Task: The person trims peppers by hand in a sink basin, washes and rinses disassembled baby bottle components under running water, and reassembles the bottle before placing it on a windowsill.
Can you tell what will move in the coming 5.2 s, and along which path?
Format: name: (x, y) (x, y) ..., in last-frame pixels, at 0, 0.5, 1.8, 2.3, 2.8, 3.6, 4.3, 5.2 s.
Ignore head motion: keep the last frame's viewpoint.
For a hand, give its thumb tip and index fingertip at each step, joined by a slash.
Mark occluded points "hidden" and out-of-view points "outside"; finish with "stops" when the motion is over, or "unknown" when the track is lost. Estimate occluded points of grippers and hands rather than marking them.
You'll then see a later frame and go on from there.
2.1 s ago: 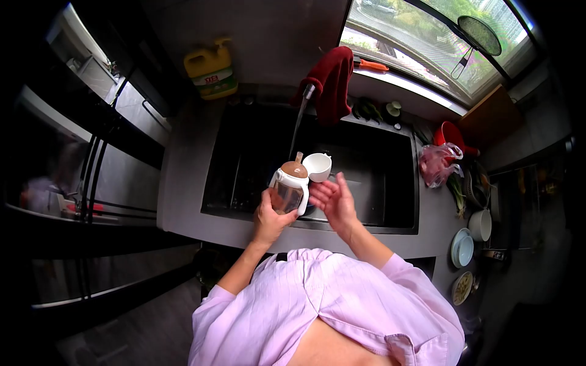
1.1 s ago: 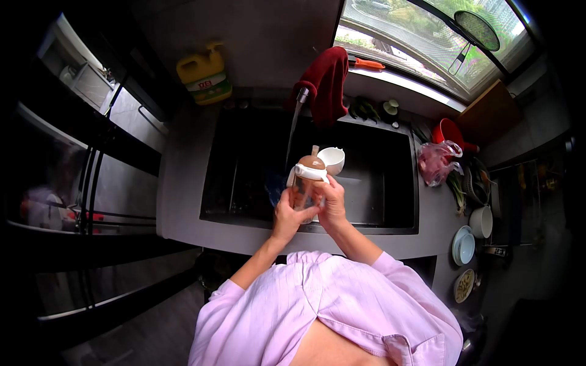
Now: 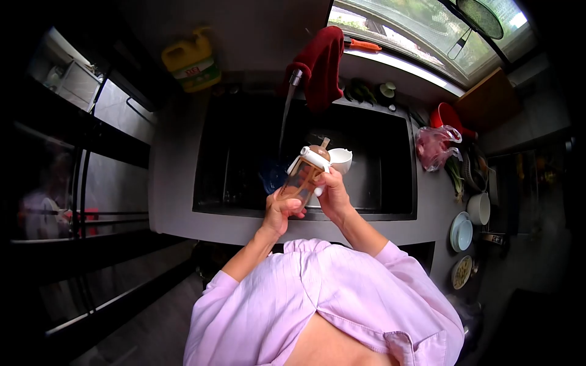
clear baby bottle body: (300, 182) (298, 188) (287, 173) (289, 136) (283, 133) (282, 133) (326, 174) (280, 151)
white bottle collar with handles and flip cap: (317, 159) (319, 162) (371, 135) (378, 157) (373, 155) (372, 158) (395, 164) (362, 175)
tan silicone spout with straw: (320, 151) (325, 152) (364, 143) (370, 166) (366, 164) (365, 167) (388, 172) (354, 182)
left hand: (297, 203)/(300, 190) (275, 173)/(311, 190) (290, 202)/(285, 176) (298, 161)/(288, 134) (294, 158)/(285, 131) (291, 155)/(281, 126) (328, 183)/(311, 177) (287, 167)/(276, 150)
right hand: (318, 179)/(311, 163) (334, 183)/(312, 151) (372, 147)/(367, 136) (379, 167)/(374, 160) (375, 164)/(370, 157) (373, 166)/(368, 159) (396, 174)/(391, 166) (354, 175)/(358, 181)

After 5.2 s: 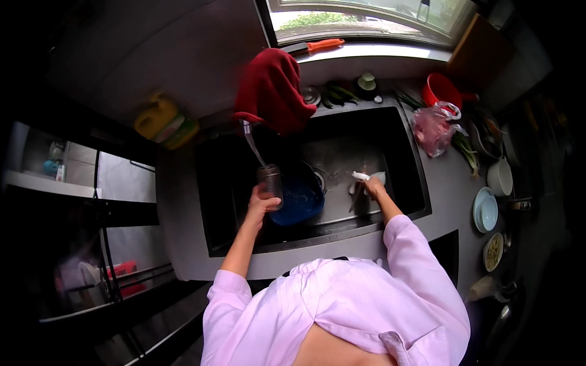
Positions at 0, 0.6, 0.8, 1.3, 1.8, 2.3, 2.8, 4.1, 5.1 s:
clear baby bottle body: (269, 186) (267, 185) (266, 190) (263, 171) (280, 181) (380, 192) (386, 194) (379, 194) (379, 194)
white bottle collar with handles and flip cap: (368, 178) (356, 167) (356, 167) (356, 167) (356, 167) (356, 167) (356, 167) (296, 173) (277, 180)
tan silicone spout with straw: (361, 187) (349, 170) (349, 170) (349, 170) (349, 170) (349, 170) (349, 170) (291, 171) (272, 177)
left hand: (280, 201)/(267, 185) (275, 199)/(265, 189) (266, 202)/(274, 190) (275, 188)/(258, 166) (284, 191)/(279, 182) (297, 202)/(300, 205) (288, 211)/(290, 213) (292, 175)/(294, 170) (273, 179)/(273, 176)
right hand: (359, 181)/(365, 184) (255, 169)/(256, 171) (258, 171)/(255, 173) (258, 173)/(265, 154) (269, 176)/(281, 168) (373, 183)/(388, 175) (387, 203)/(394, 183) (300, 173)/(304, 171) (280, 180)/(281, 177)

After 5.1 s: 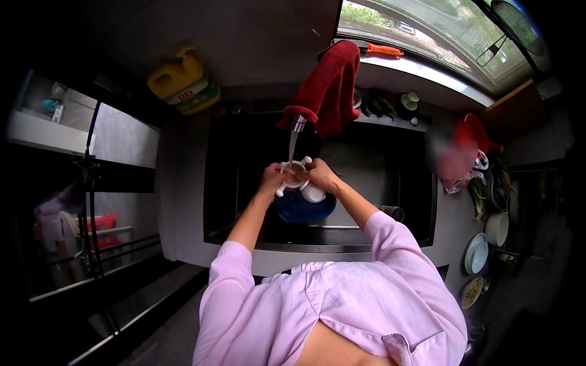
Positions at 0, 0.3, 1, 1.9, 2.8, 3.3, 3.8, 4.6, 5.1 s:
white bottle collar with handles and flip cap: (297, 177) (297, 182) (294, 182) (296, 180) (290, 183) (291, 185) (272, 185) (278, 187) (252, 185)
tan silicone spout with straw: (293, 173) (292, 177) (291, 178) (297, 177) (296, 182) (297, 180) (315, 183) (310, 186) (309, 194)
left hand: (293, 175)/(292, 171) (291, 185)/(293, 175) (284, 168)/(289, 169) (295, 179)/(292, 176) (290, 180)/(287, 179) (292, 180)/(283, 179) (268, 181)/(268, 182) (265, 176)/(265, 169) (303, 187)/(302, 191)
right hand: (301, 178)/(301, 174) (299, 177)/(299, 177) (294, 173)/(290, 174) (295, 173)/(292, 177) (300, 180)/(296, 181) (299, 184)/(301, 184) (323, 184)/(319, 183) (315, 176)/(312, 181) (305, 182)/(303, 187)

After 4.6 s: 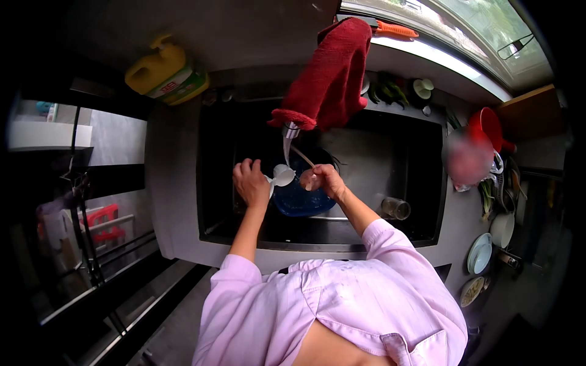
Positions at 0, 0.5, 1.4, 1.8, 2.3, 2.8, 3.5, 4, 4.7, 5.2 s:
white bottle collar with handles and flip cap: (276, 178) (248, 176) stops
tan silicone spout with straw: (310, 179) (309, 188) (301, 186) (302, 192) (297, 199) (298, 207) (295, 213) (292, 226) (309, 208) (311, 209)
left hand: (260, 170)/(260, 162) (302, 181)/(301, 185) (293, 176)/(294, 181) (299, 178)/(302, 183) (297, 186)/(297, 187) (307, 190)/(306, 193) (301, 196)/(297, 200) (304, 203)/(299, 207) (316, 213)/(308, 217) (317, 219)/(310, 224)
right hand: (315, 168)/(313, 174) (305, 174)/(303, 180) (300, 173)/(297, 180) (303, 174)/(307, 180) (304, 185)/(302, 188) (310, 177)/(304, 181) (299, 190)/(296, 194) (298, 191)/(294, 191) (301, 178)/(297, 180) (304, 171)/(301, 172)

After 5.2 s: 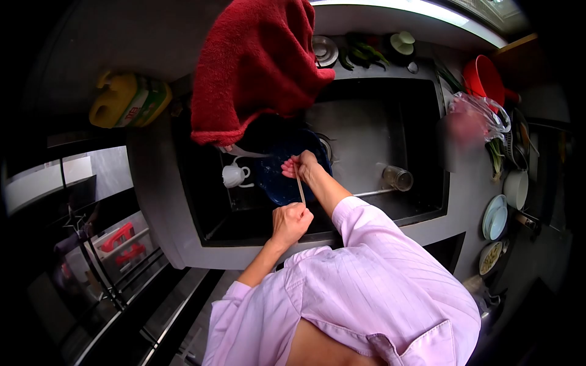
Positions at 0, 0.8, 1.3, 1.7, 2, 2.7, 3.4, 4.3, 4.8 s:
tan silicone spout with straw: (302, 197) (307, 199) (309, 198) (308, 197) (307, 195) (307, 194) (283, 188) (279, 207) (285, 211)
left hand: (306, 210)/(299, 216) (309, 213)/(303, 217) (310, 213)/(304, 217) (310, 212)/(305, 216) (309, 209)/(304, 214) (309, 206)/(303, 212) (282, 184)/(280, 186) (280, 185)/(280, 193) (289, 190)/(288, 196)
right hand: (292, 156)/(288, 158) (297, 149)/(304, 157) (294, 157)/(294, 157) (295, 154)/(294, 158) (296, 157)/(293, 159) (298, 158)/(293, 158) (291, 159)/(286, 150) (261, 128)/(260, 113) (280, 108)/(281, 107)

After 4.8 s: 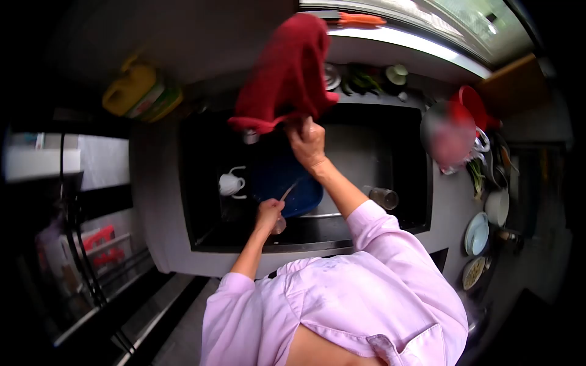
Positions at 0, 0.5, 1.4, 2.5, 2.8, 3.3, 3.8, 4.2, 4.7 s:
clear baby bottle body: (384, 198) (384, 198) (321, 182) (270, 170) (269, 169) (269, 168) (268, 165) (269, 160) (272, 159)
tan silicone spout with straw: (277, 222) (275, 214) (271, 195) (274, 196) (274, 195) (274, 196) (272, 193) (272, 189) (271, 193)
left hand: (282, 203)/(282, 209) (280, 194)/(281, 195) (274, 173)/(278, 177) (254, 162)/(273, 172) (254, 164)/(276, 172) (251, 164)/(277, 167) (247, 162)/(272, 164) (249, 157)/(273, 155) (248, 163)/(276, 162)
right hand: (289, 121)/(289, 120) (309, 152)/(311, 141) (333, 191)/(337, 166) (260, 183)/(265, 145) (259, 172)/(261, 146) (267, 162)/(259, 146) (268, 185)/(261, 148) (270, 181)/(261, 145) (295, 142)/(287, 128)

